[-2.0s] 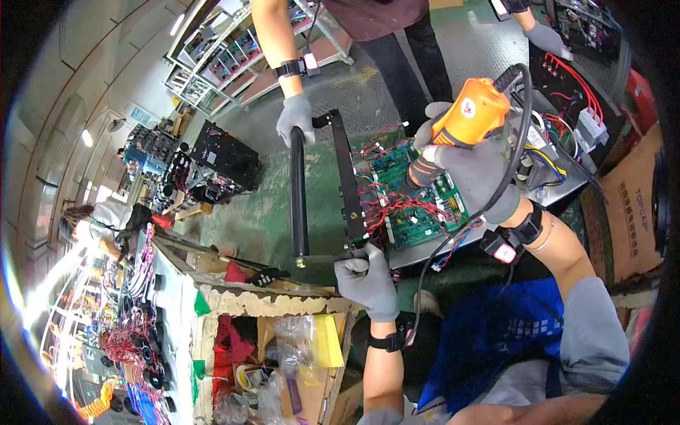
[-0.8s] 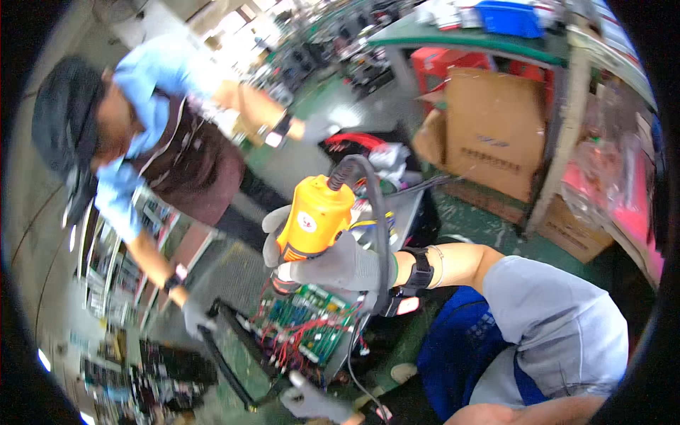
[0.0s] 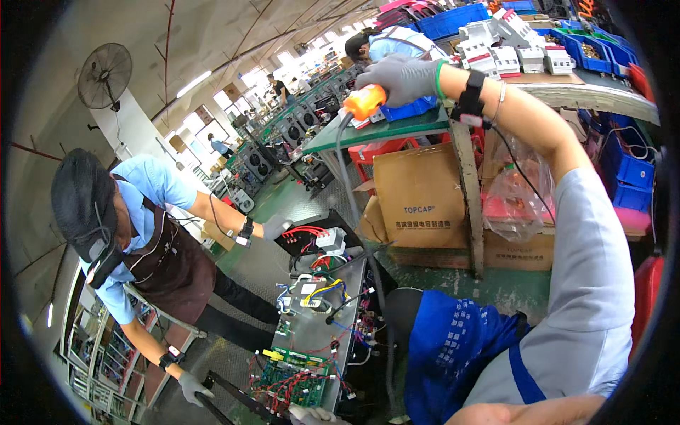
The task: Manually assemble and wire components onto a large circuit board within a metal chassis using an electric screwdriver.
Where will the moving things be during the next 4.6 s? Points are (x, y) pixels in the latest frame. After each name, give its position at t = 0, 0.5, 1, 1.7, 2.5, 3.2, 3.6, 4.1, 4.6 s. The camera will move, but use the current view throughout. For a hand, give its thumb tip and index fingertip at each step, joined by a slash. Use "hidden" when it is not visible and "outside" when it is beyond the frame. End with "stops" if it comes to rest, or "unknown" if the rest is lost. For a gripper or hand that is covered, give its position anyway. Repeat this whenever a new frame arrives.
orange electric screwdriver: (369, 99) (422, 82) (446, 268) outside hidden hidden hidden hidden hidden
left hand: (292, 405)/(306, 406) (293, 409)/(312, 420) (350, 411)/(373, 411) unknown
right hand: (388, 100)/(369, 90) (444, 91)/(425, 82) (379, 298)/(359, 298) outside (317, 379)/(299, 376) (374, 343)/(366, 344) (358, 151)/(363, 158) (371, 90)/(371, 84) (349, 301)/(353, 289)

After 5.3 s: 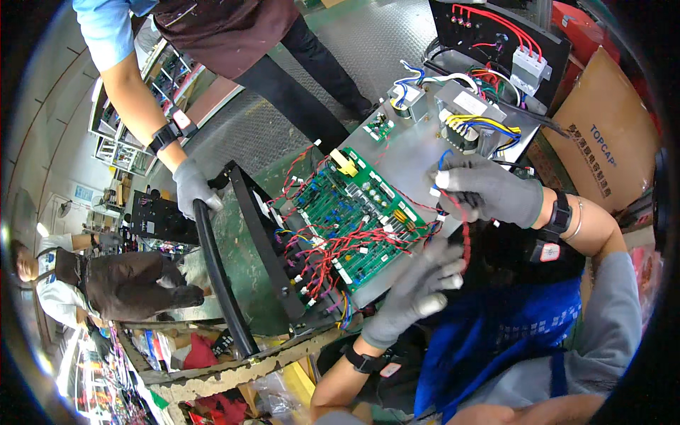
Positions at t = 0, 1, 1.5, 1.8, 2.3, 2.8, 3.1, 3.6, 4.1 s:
thin red-black wire with white plug: (465, 232) (462, 292) (492, 239) (488, 241) (488, 227) (486, 208) (473, 203) (449, 237) (444, 255)
left hand: (444, 301)/(447, 242) (431, 266)/(437, 268) (421, 265)/(431, 262) (423, 265)/(431, 263) (427, 271)/(434, 266) (423, 281)/(432, 275) (422, 282)/(430, 276) (426, 275)/(437, 262) (439, 270)/(451, 266)
right hand: (439, 182)/(442, 198) (447, 277)/(436, 249) (452, 215)/(442, 217) (446, 207)/(433, 206) (448, 187)/(440, 199) (443, 167)/(432, 183) (434, 158)/(428, 168) (429, 189)/(422, 200) (430, 239)/(418, 232)

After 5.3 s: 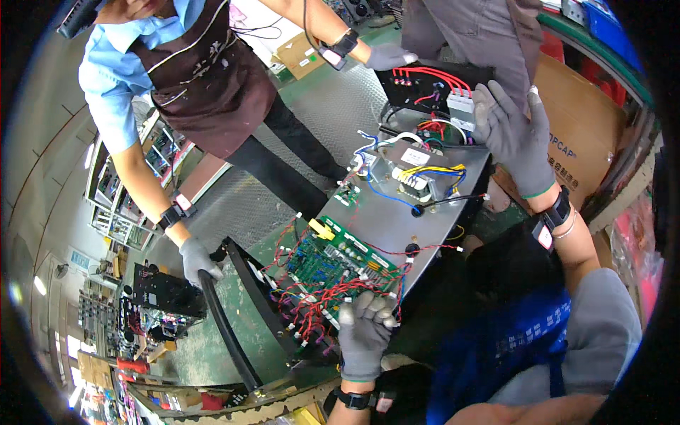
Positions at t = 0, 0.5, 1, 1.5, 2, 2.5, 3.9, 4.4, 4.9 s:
blue and red cable with white connector: (403, 282) (403, 282) (403, 282) (403, 282) (403, 282) hidden (408, 241) (397, 222) (397, 227)
yellow and blue wires with white connector: (438, 170) (438, 170) (438, 170) (435, 165) (421, 198) (435, 169) (442, 166) stops
left hand: (338, 309)/(370, 296) (338, 309)/(369, 299) (351, 312)/(379, 301) (366, 316)/(399, 301) (358, 333)/(357, 303) (384, 289)/(404, 274) (384, 320)/(405, 322) (389, 331)/(410, 331) (394, 328)/(413, 325)
right hand: (535, 93)/(488, 86) (476, 163)/(467, 163) (466, 176)/(463, 186) (459, 174)/(450, 166) (488, 215)/(403, 186) (540, 130)/(445, 113) (389, 250)/(399, 255) (380, 212)/(368, 206) (374, 220)/(374, 217)

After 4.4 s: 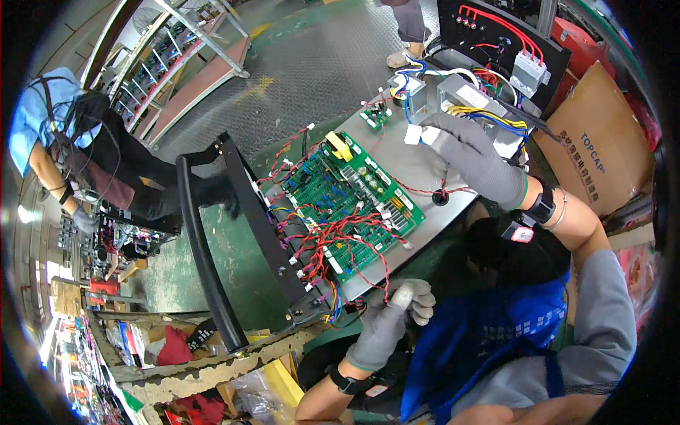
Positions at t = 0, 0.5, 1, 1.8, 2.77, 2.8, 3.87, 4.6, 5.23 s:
blue and red cable with white connector: (439, 159) (431, 166) (442, 195) (444, 196) (441, 146) (440, 146) (419, 161) (403, 158) (465, 158)
left hand: (406, 288)/(422, 290) (410, 284)/(427, 284) (411, 288)/(428, 287) (411, 286)/(427, 285) (409, 280)/(423, 280) (409, 279)/(423, 280) (405, 287)/(421, 289) (407, 287)/(422, 294) (418, 269)/(423, 263)
right hand: (433, 140)/(414, 130) (415, 149)/(411, 146) (421, 182)/(428, 177) (422, 179)/(434, 185) (432, 99)/(426, 113) (432, 100)/(426, 113) (378, 121)/(368, 117) (372, 135)/(367, 132) (460, 108)/(457, 117)

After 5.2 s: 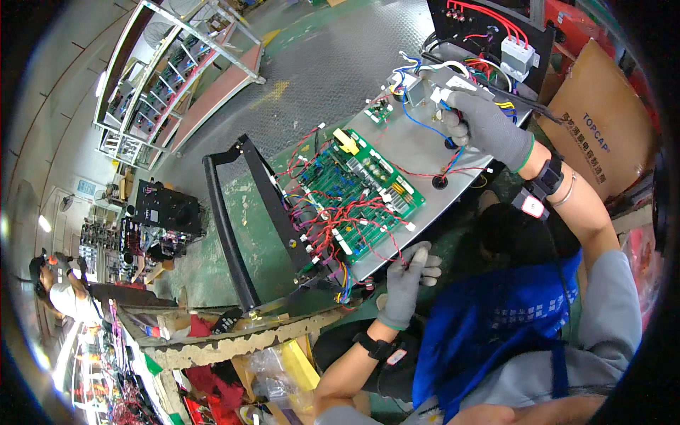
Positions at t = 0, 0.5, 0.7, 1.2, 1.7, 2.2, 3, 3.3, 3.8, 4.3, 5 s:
bundle of red twisted wires: (337, 216) (337, 216) (334, 230) (336, 220) (346, 242) (341, 247) (333, 242) (333, 242) (327, 246) (325, 244) (324, 241)
blue and red cable with white connector: (459, 143) (414, 162) (394, 170) stops
left hand: (423, 250)/(429, 246) (451, 279)/(434, 251) (450, 291)/(438, 258) (422, 290)/(409, 264) (408, 286)/(403, 272) (363, 259)/(383, 235) (355, 245)/(380, 230) (353, 251)/(377, 232) (329, 271)/(347, 261) (326, 264)/(342, 256) (322, 257)/(341, 262)
right hand: (447, 98)/(445, 107) (373, 188)/(359, 134) (346, 233)/(322, 187) (357, 228)/(360, 219) (369, 271)/(360, 243) (395, 294)/(373, 251) (387, 287)/(370, 252) (386, 296)/(372, 260) (416, 297)/(399, 264) (427, 288)/(424, 266) (428, 280)/(414, 257)

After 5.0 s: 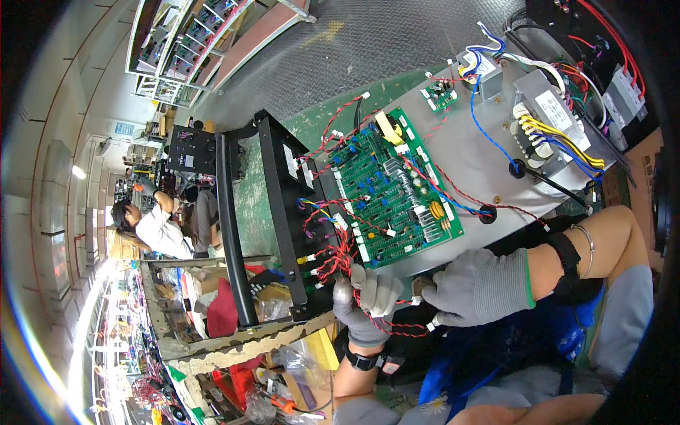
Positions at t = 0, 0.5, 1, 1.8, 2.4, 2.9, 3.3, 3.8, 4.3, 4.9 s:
bundle of red twisted wires: (342, 260) (343, 263) (361, 261) (358, 258) (362, 253) (356, 257) (367, 239) (359, 242) (357, 256) (376, 253)
left hand: (336, 281)/(356, 289) (337, 286)/(354, 301) (386, 275)/(403, 286) (393, 279)/(407, 273) (395, 275)/(413, 272) (374, 294)/(389, 278) (395, 263)/(404, 250) (392, 265)/(385, 237) (429, 276)/(434, 280) (470, 297)/(478, 276)
right hand: (441, 320)/(436, 289) (439, 316)/(449, 297) (438, 321)/(445, 291) (411, 294)/(412, 271) (342, 223)/(325, 204) (348, 200)/(334, 182) (355, 215)/(341, 209) (352, 219)/(356, 206) (376, 261)/(396, 261) (396, 260)/(412, 264)

